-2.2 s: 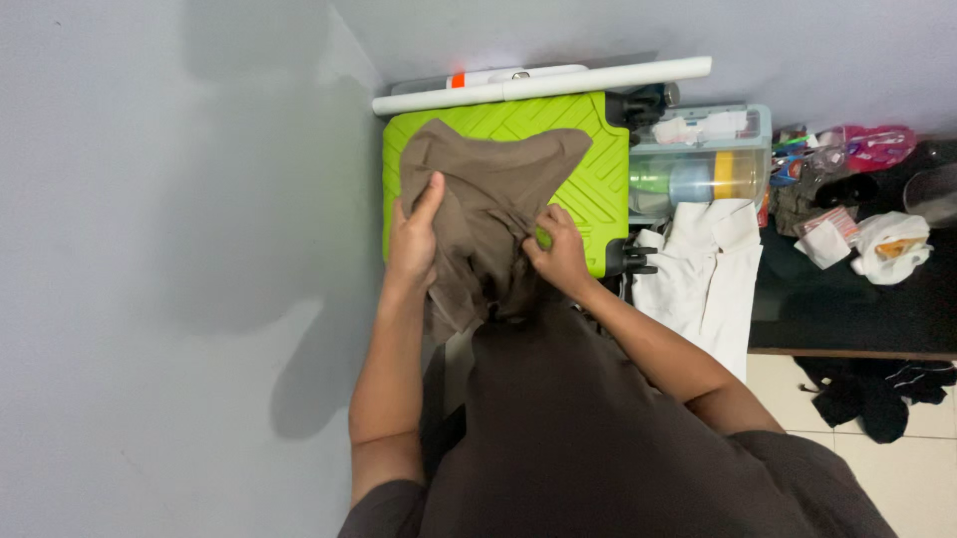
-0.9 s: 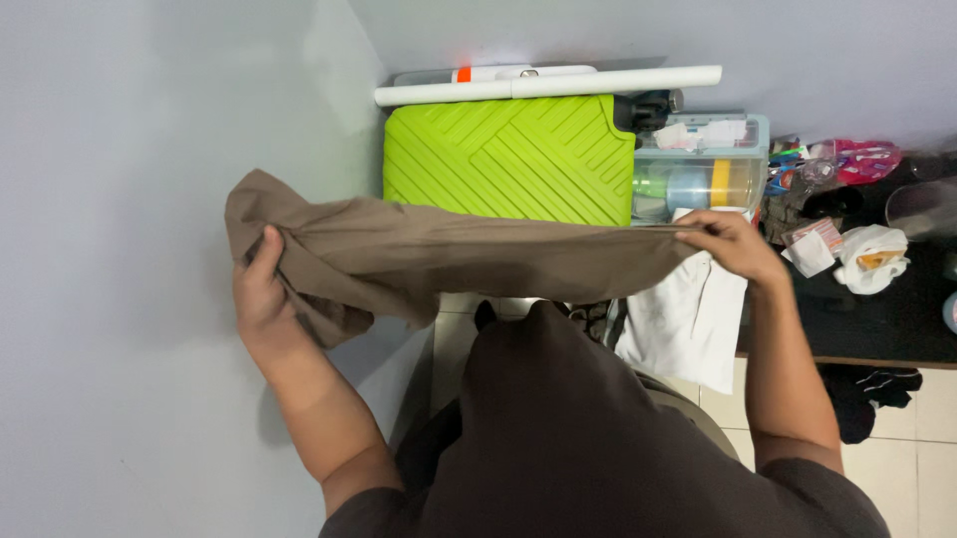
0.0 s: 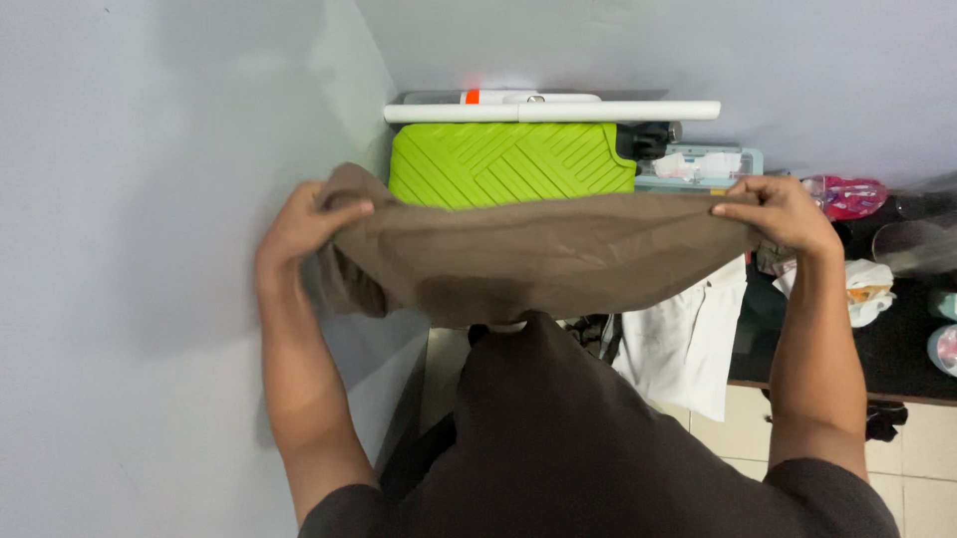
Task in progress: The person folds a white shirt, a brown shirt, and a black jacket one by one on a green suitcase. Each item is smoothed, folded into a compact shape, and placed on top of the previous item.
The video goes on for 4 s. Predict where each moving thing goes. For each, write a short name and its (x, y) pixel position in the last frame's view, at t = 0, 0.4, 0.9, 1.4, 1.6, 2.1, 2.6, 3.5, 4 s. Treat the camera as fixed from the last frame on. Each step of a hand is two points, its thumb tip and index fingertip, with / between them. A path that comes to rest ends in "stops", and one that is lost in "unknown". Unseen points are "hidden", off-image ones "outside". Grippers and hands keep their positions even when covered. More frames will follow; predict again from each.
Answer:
brown and gray button shirt: (516, 257) (528, 223) (528, 221) (531, 220) (533, 216) (533, 219) (519, 227) (523, 263) (519, 267)
left hand: (366, 210)/(365, 201) (378, 141)/(358, 151) (379, 143)/(378, 149) (370, 152)/(366, 161) (365, 150)/(368, 151) (364, 150)/(370, 144) (343, 168)/(349, 148) (391, 258)/(367, 225) (381, 246)/(370, 218)
right hand: (719, 211)/(728, 211) (666, 139)/(673, 139) (650, 158)/(653, 148) (658, 144)/(666, 138) (661, 119)/(667, 112) (676, 127)/(682, 122) (686, 142)/(679, 139) (660, 226)/(652, 229) (661, 254)/(671, 251)

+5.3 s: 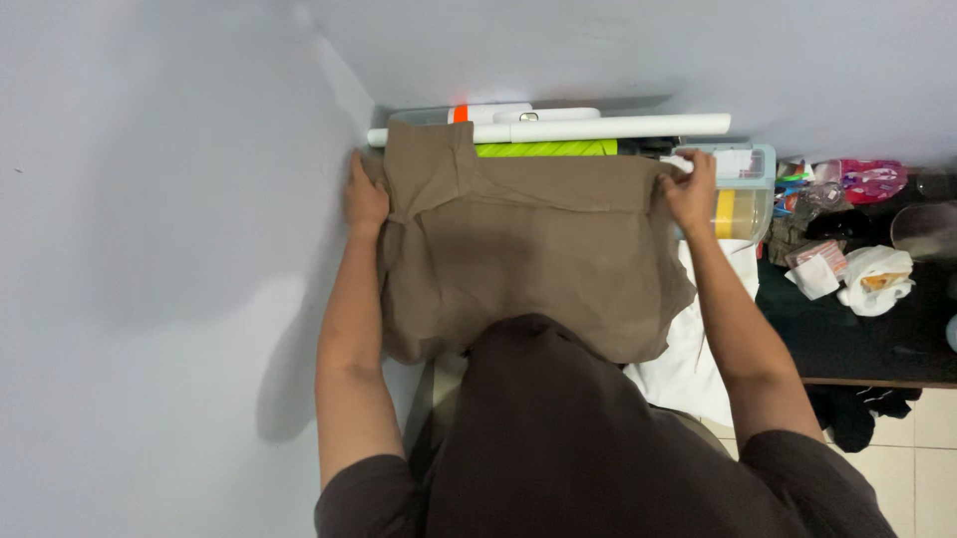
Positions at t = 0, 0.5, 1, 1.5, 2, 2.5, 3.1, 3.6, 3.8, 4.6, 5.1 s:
brown and gray button shirt: (531, 251) (514, 239) (505, 242) (518, 239) (520, 243) (528, 246) (528, 242) (521, 251) (530, 259) (550, 279) (556, 287)
left hand: (379, 179)/(353, 149) (373, 189)/(374, 174) (369, 191)/(363, 172) (376, 188)/(375, 168) (367, 206)/(357, 183) (380, 219)/(390, 198) (396, 212)/(394, 215) (395, 206)/(382, 207) (394, 239)/(374, 215) (451, 355)/(431, 347) (423, 368)/(414, 381)
right hand: (663, 177)/(676, 161) (542, 214)/(547, 191) (426, 165)/(415, 150) (472, 292)/(459, 277) (447, 304)/(423, 278) (506, 211)/(490, 216) (485, 192)/(495, 203) (443, 244)/(437, 215) (454, 256)/(454, 219) (701, 357)/(682, 359) (717, 387)/(734, 379)

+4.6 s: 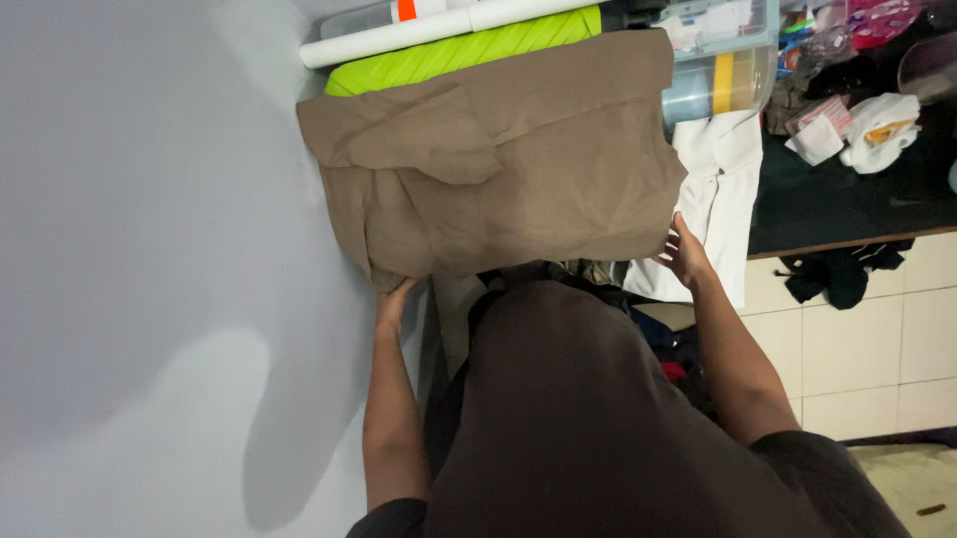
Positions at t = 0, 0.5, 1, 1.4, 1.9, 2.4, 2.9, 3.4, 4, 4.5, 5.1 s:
brown and gray button shirt: (501, 164) (508, 173) (469, 174) (467, 155) (473, 152) (470, 147) (450, 148) (450, 147) (443, 150) (439, 150) (437, 142)
left hand: (415, 275)/(395, 271) (388, 296)/(386, 311) (312, 283)/(335, 262) (304, 209)/(333, 195) (294, 210)/(324, 201) (342, 212)/(362, 198) (321, 217)/(347, 200) (316, 231)/(352, 233) (305, 228)/(307, 232) (299, 224)/(306, 225) (302, 205)/(307, 177)
right hand: (678, 210)/(659, 216) (698, 237)/(715, 224) (741, 199)/(727, 181) (687, 113)/(689, 118) (698, 98)/(701, 97) (469, 196)/(462, 202) (402, 170)/(402, 146) (394, 177)/(367, 153) (375, 189)/(370, 138) (366, 186)/(362, 138) (373, 175)/(366, 134)

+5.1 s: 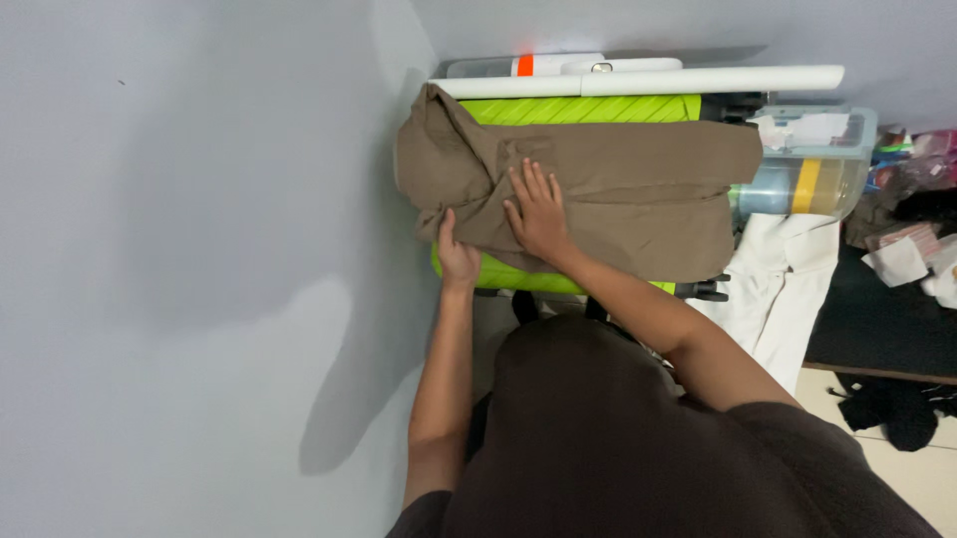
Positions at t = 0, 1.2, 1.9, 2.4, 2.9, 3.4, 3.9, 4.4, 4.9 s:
brown and gray button shirt: (576, 194) (862, 234) (829, 207) (859, 206) (877, 238) (893, 252) (877, 269) outside outside
left hand: (447, 214)/(455, 192) (723, 287)/(719, 221) (694, 251)/(685, 194) (692, 218)/(681, 168) (680, 177)/(683, 152) (684, 175)/(679, 159) (682, 178)/(671, 163) (791, 214)/(767, 217) (882, 429)/(875, 437)
right hand: (507, 206)/(514, 171) (737, 221)/(699, 203) (833, 201)/(785, 180) (817, 283)/(797, 268) (773, 302)/(791, 299) (742, 304)/(720, 311) (738, 283)/(716, 277) (832, 324)/(799, 300) outside

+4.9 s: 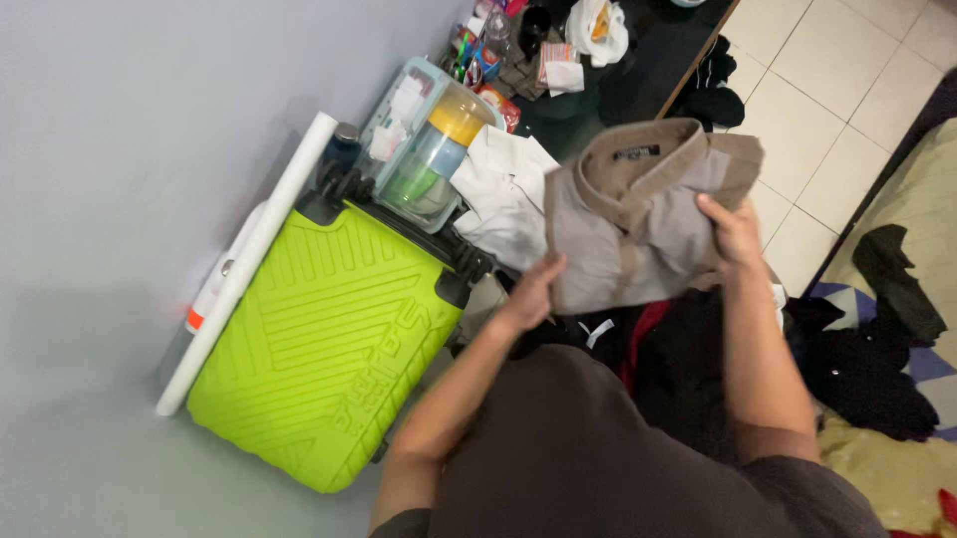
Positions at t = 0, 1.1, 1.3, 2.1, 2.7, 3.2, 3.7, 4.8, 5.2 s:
brown and gray button shirt: (640, 221) (530, 129) (535, 137) (523, 114) (541, 107) stops
black jacket with red trim: (680, 366) (680, 366) (680, 366) (680, 366) (680, 366) (680, 366) (676, 293) (761, 280) (790, 308)
left hand: (563, 256)/(578, 250) (569, 240)/(572, 240) (564, 258)/(566, 259) (558, 212)/(537, 178) (559, 229)/(543, 193) (546, 258)/(547, 237) (541, 291)/(550, 283) (595, 282)/(632, 246) (683, 269)/(716, 261)
right hand: (699, 198)/(707, 174) (618, 158)/(626, 163) (626, 181)/(638, 187) (548, 190)/(550, 147) (555, 199)/(564, 169) (564, 302)/(578, 302) (585, 355)/(593, 371) (664, 274)/(637, 282) (671, 277)/(665, 268)

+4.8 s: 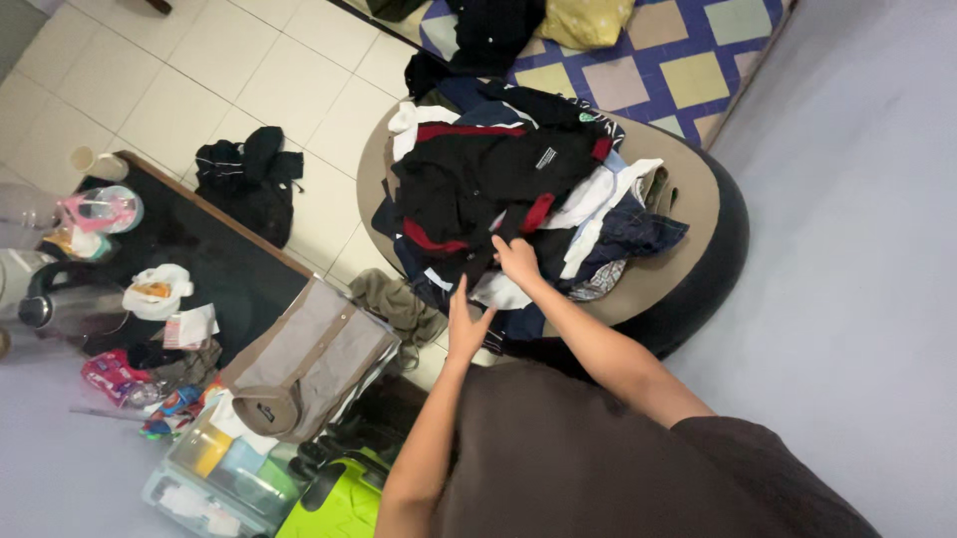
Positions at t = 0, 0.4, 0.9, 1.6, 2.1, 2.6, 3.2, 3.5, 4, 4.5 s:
black jacket with red trim: (486, 182) (491, 190) (526, 249) (552, 299) (512, 333) (445, 484) outside outside outside outside
left hand: (494, 308)/(460, 274) (476, 249)/(468, 221) (465, 309)/(474, 267) (418, 455)/(425, 407) (491, 513)/(431, 464) (527, 512)/(489, 514) outside outside outside outside
right hand: (492, 235)/(501, 254) (483, 260)/(477, 259) (580, 240)/(542, 231) (571, 203)/(545, 205) (449, 350)/(432, 325) outside outside outside outside outside

